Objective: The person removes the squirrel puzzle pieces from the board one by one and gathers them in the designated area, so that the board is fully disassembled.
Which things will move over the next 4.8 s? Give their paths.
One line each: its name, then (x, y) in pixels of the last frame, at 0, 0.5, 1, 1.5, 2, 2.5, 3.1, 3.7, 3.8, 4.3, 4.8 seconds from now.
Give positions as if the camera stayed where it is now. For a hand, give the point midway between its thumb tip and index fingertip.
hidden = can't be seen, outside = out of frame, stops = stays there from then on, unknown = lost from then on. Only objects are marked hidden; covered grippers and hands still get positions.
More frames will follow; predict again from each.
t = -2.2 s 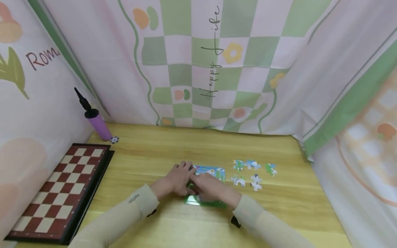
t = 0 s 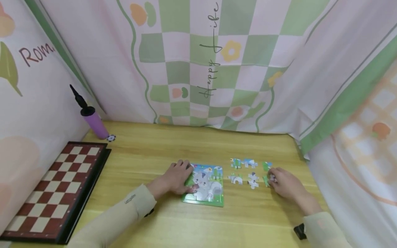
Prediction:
white and green corner puzzle piece: (216, 198) (216, 198) (216, 198) hidden hidden hidden hidden hidden hidden (220, 185) (235, 194)
left hand: (203, 180) (203, 180) (207, 184) (209, 190) (211, 193) stops
right hand: (276, 179) (276, 179) (259, 169) (223, 187) (218, 193) (218, 192) (218, 193) (218, 194) (219, 194) (227, 185) (241, 192)

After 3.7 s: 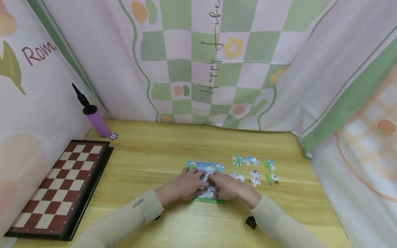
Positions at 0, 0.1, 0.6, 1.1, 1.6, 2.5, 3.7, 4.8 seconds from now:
white and green corner puzzle piece: hidden hidden (222, 183) (237, 192) (239, 199) hidden hidden hidden
left hand: (215, 190) (215, 190) (214, 190) (214, 190) (214, 191) (212, 188) (207, 181) (205, 185)
right hand: (220, 192) (221, 193) (229, 183) (242, 190) (245, 195) (228, 186) (208, 189) (208, 187)

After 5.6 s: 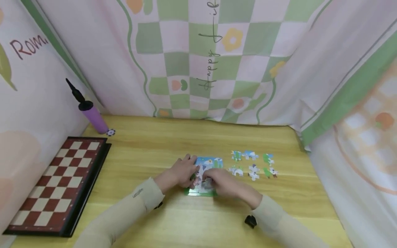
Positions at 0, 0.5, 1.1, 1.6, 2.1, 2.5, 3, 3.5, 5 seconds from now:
mostly white squirrel body puzzle piece: (208, 183) (251, 189) (259, 192) (257, 192) (256, 192) (256, 192) (258, 193) stops
right hand: (216, 182) (259, 188) (267, 191) (263, 192) (262, 192) (260, 191) (242, 178) (208, 182) (200, 186)

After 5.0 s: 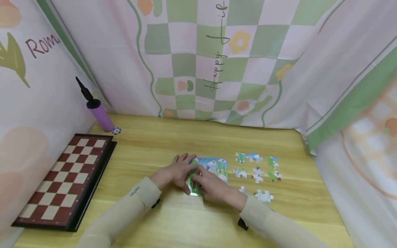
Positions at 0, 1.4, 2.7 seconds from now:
green corner puzzle piece: (195, 187) (272, 185) (282, 200)
right hand: (204, 186) (277, 186) (286, 199)

